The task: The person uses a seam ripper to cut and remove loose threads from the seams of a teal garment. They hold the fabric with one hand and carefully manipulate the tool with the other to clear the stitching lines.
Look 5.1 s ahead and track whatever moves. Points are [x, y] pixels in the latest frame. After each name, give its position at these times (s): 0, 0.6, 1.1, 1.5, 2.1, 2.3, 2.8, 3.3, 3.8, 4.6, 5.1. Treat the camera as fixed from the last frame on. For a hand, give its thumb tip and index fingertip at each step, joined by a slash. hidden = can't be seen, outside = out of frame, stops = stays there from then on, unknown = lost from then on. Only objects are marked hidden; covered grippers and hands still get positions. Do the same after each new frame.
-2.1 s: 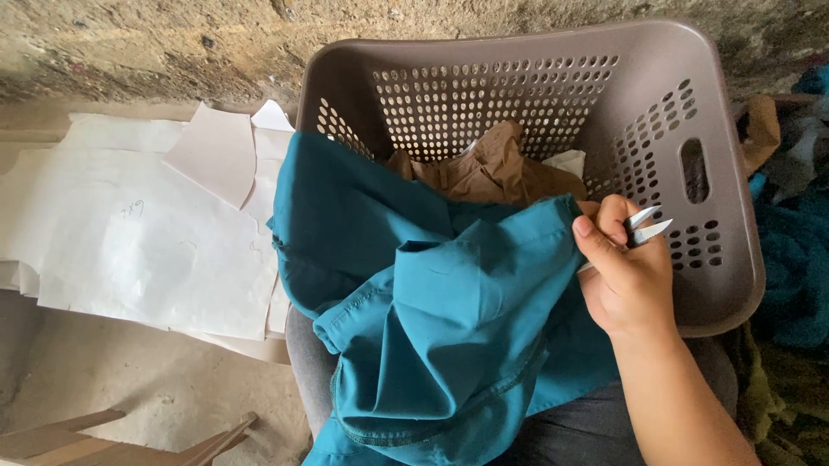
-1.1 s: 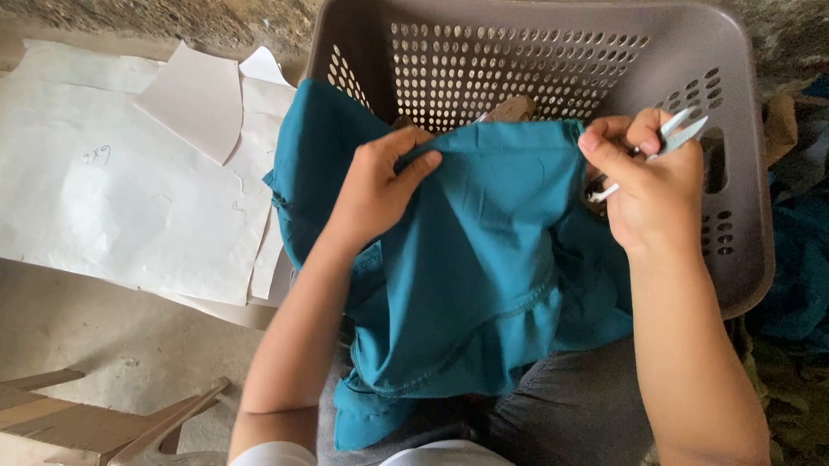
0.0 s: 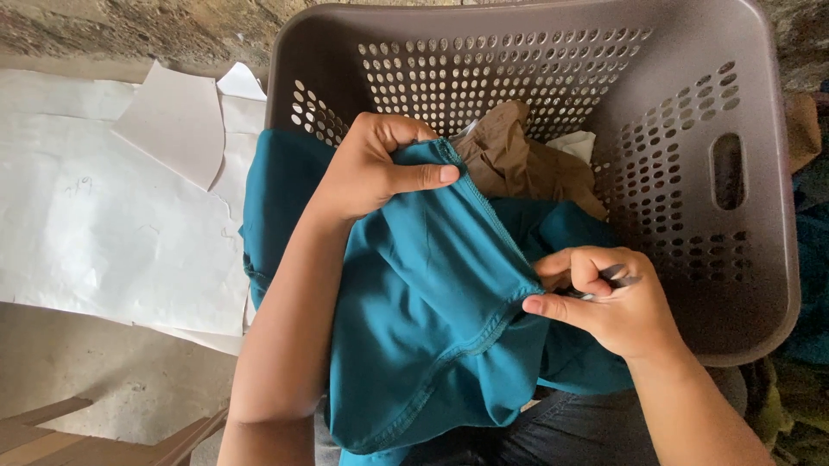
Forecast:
teal garment: [434, 285] [427, 292] [419, 264] [389, 275] [389, 274] [386, 276] [374, 269] [372, 258] [370, 260] [371, 266] [373, 268]
metal thread snips: [614, 278] [607, 258] [613, 273] [625, 279] [575, 277] [576, 277] [581, 308] [525, 314] [507, 302] [511, 298] [514, 297]
left hand: [463, 175]/[446, 171] [462, 189]/[480, 179] [525, 297]/[532, 284] [497, 295]/[508, 293] [488, 307]/[493, 276] [487, 314]/[507, 286] [485, 303]/[487, 288] [472, 298]/[472, 282] [476, 301]/[477, 289] [485, 305]/[481, 290] [485, 304]/[485, 294]
right hand: [522, 304]/[603, 305] [534, 262]/[601, 282] [521, 266]/[606, 302] [538, 265]/[596, 297] [515, 292]/[569, 299] [517, 291]/[570, 299] [584, 336]/[576, 286] [505, 317]/[498, 273] [509, 314]/[499, 287] [511, 310]/[503, 281] [512, 307]/[507, 280]

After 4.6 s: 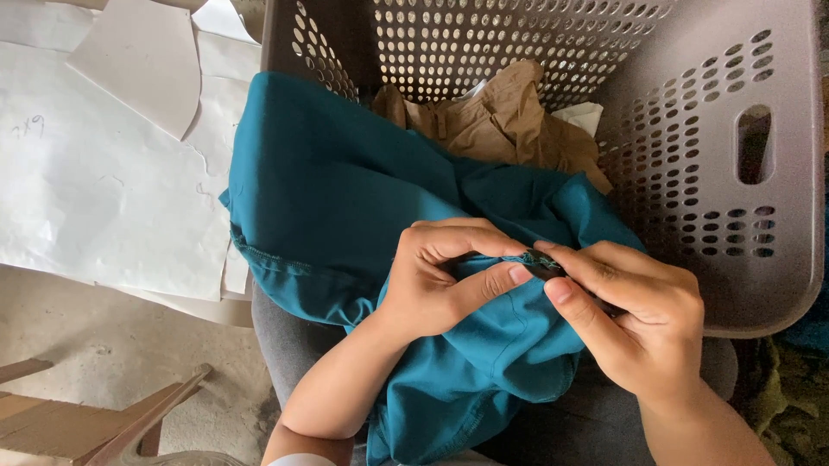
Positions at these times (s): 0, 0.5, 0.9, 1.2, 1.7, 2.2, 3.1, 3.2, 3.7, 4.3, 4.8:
teal garment: [395, 227] [397, 228] [399, 227] [406, 232] [406, 223] [464, 257] [415, 248] [417, 248] [420, 242] [418, 245] [431, 255]
metal thread snips: [553, 269] [555, 268] [557, 264] [600, 265] [620, 275] [618, 259] [615, 283] [620, 286] [611, 289] [639, 262] [651, 241]
left hand: [527, 275]/[524, 259] [529, 274]/[529, 262] [528, 276]/[531, 265] [520, 259]/[546, 256] [525, 255]/[528, 245] [458, 213]/[475, 215] [542, 270]/[536, 265] [540, 271]/[534, 266] [552, 280]/[543, 274] [540, 272]/[535, 268] [336, 196]/[354, 197]
right hand: [554, 282]/[544, 250] [553, 279]/[546, 250] [565, 274]/[560, 250] [563, 290]/[554, 272] [551, 265]/[561, 274] [563, 261]/[571, 275] [582, 287]/[574, 258] [584, 289]/[576, 266] [574, 294]/[570, 285] [598, 286]/[587, 263] [610, 233]/[603, 234]

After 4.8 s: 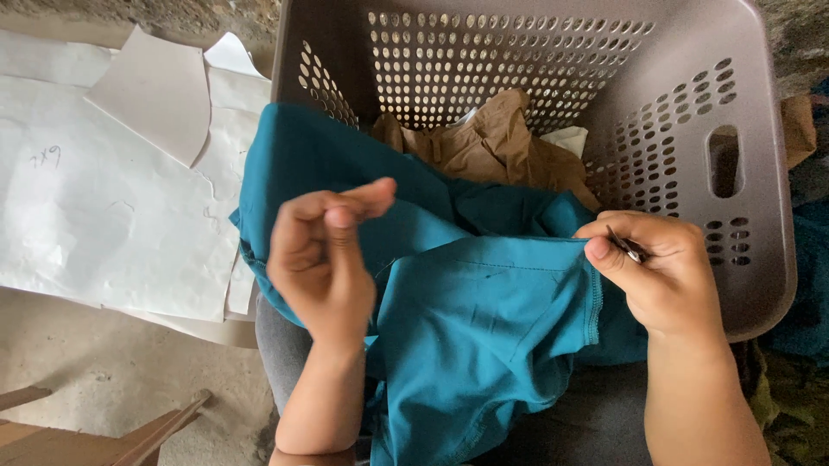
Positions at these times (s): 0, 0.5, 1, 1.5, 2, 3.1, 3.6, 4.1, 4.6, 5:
teal garment: [427, 265] [390, 237] [441, 227] [431, 255] [437, 284] [437, 292] [454, 280] [456, 247] [476, 238] [467, 246]
metal thread snips: [627, 247] [628, 253] [621, 240] [618, 258] [630, 253] [643, 213] [630, 200] [631, 215] [641, 212] [598, 214]
left hand: [341, 207]/[356, 209] [510, 298]/[508, 268] [492, 272]/[495, 266] [528, 285]/[533, 280] [436, 243]/[450, 244] [396, 270]/[419, 249] [430, 329]/[417, 301] [428, 236]/[405, 207] [430, 200]/[437, 176] [446, 276]/[452, 232]
right hand: [589, 240]/[584, 242] [591, 253]/[582, 252] [584, 234]/[579, 241] [573, 253]/[571, 260] [592, 232]/[588, 237] [578, 228]/[623, 235] [574, 209]/[609, 221] [573, 220]/[609, 237] [584, 210]/[615, 230] [555, 213]/[583, 230]

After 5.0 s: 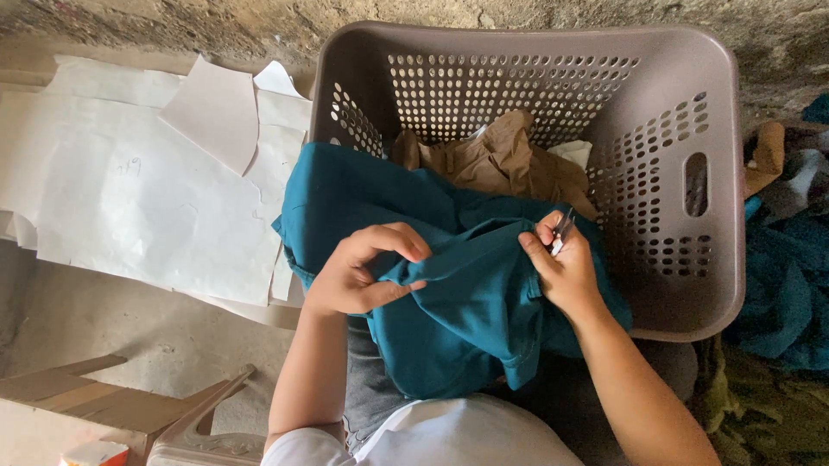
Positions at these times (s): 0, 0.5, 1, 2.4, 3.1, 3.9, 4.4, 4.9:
teal garment: [447, 259] [444, 270] [427, 264] [424, 259] [415, 258] [412, 265] stops
metal thread snips: [561, 233] [558, 325] [546, 349] [545, 367] [495, 377] [558, 292] [485, 362] [531, 383]
left hand: [422, 282]/[420, 256] [345, 208]/[321, 169] [304, 245]/[284, 232] [389, 317]/[350, 279] [368, 337]/[373, 345] [392, 367]/[378, 370] [433, 411]/[437, 388] [386, 296]/[373, 289]
right hand: [527, 231]/[549, 245] [508, 313]/[548, 336] [502, 321]/[541, 351] [501, 326]/[535, 369] [453, 351]/[490, 377] [520, 266]/[542, 294] [435, 356]/[479, 367] [490, 357]/[525, 382]

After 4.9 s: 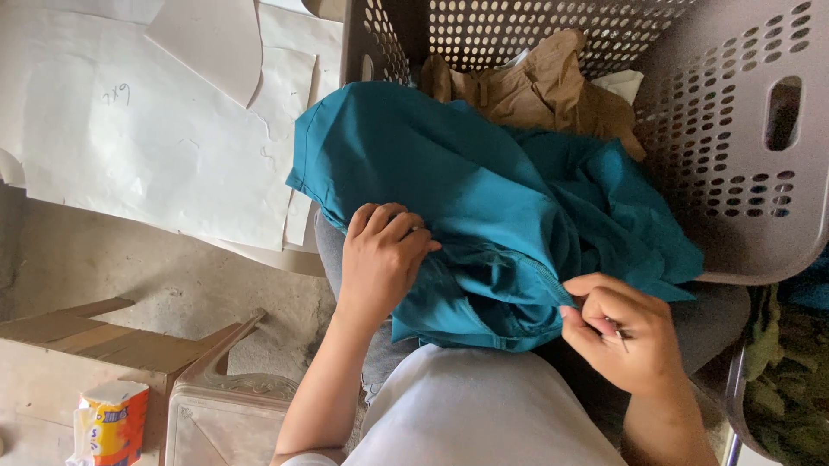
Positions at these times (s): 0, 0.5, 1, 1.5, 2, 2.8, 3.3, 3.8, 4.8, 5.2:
teal garment: [479, 207] [483, 218] [491, 211] [501, 211] [491, 211] [493, 204] [500, 205] [500, 211] [505, 209] [497, 211]
metal thread snips: [619, 334] [662, 277] [652, 323] [601, 404] [564, 417] [577, 416] [579, 391] [563, 361] [600, 327] [594, 317]
left hand: [445, 238]/[427, 231] [420, 218]/[422, 216] [497, 265]/[498, 262] [465, 264]/[470, 273] [467, 315]/[477, 315] [489, 378]/[491, 364] [477, 353]/[474, 337] [493, 297]/[492, 275] [516, 359]/[526, 339] [524, 346]/[531, 340]
right hand: [566, 306]/[613, 333] [611, 242]/[651, 274] [600, 271]/[646, 317] [554, 328]/[580, 366] [497, 351]/[534, 375] [519, 366]/[545, 386] [512, 346]/[565, 372] [513, 352]/[557, 365] [550, 325]/[585, 344] [546, 310]/[583, 331]

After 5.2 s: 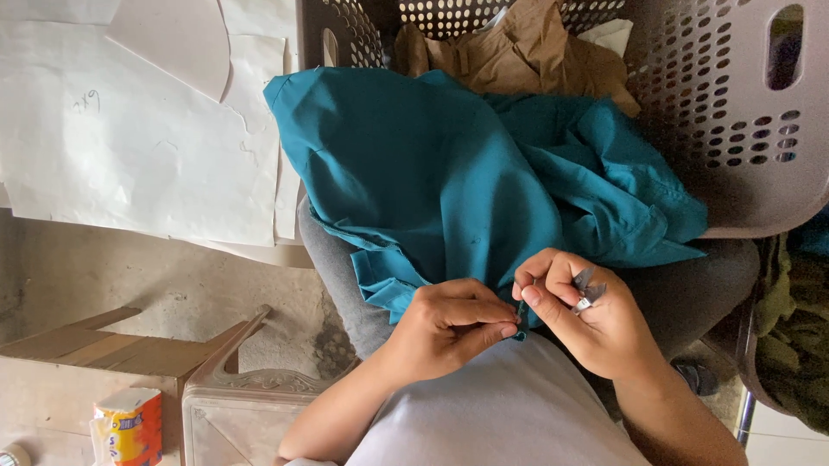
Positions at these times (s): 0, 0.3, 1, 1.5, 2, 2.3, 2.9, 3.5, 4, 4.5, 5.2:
metal thread snips: [584, 293] [586, 289] [566, 316] [561, 314] [568, 310] [554, 339] [557, 365] [583, 331] [494, 344] [593, 363] [620, 286]
left hand: [512, 329]/[519, 322] [508, 322]/[511, 321] [506, 315]/[507, 316] [506, 311]/[511, 307] [502, 309]/[509, 306] [471, 301]/[474, 301] [430, 305]/[426, 326] [217, 298]/[230, 304] [422, 324]/[415, 295] [507, 329]/[484, 267] [508, 360]/[484, 263]
right hand: [532, 289]/[573, 309] [594, 287]/[575, 292] [535, 332]/[520, 310] [522, 327]/[513, 320] [539, 323]/[533, 320] [511, 361]/[515, 322] [512, 339]/[538, 341] [524, 316]/[569, 330] [461, 307]/[489, 326] [538, 312]/[573, 354] [538, 276]/[600, 304]

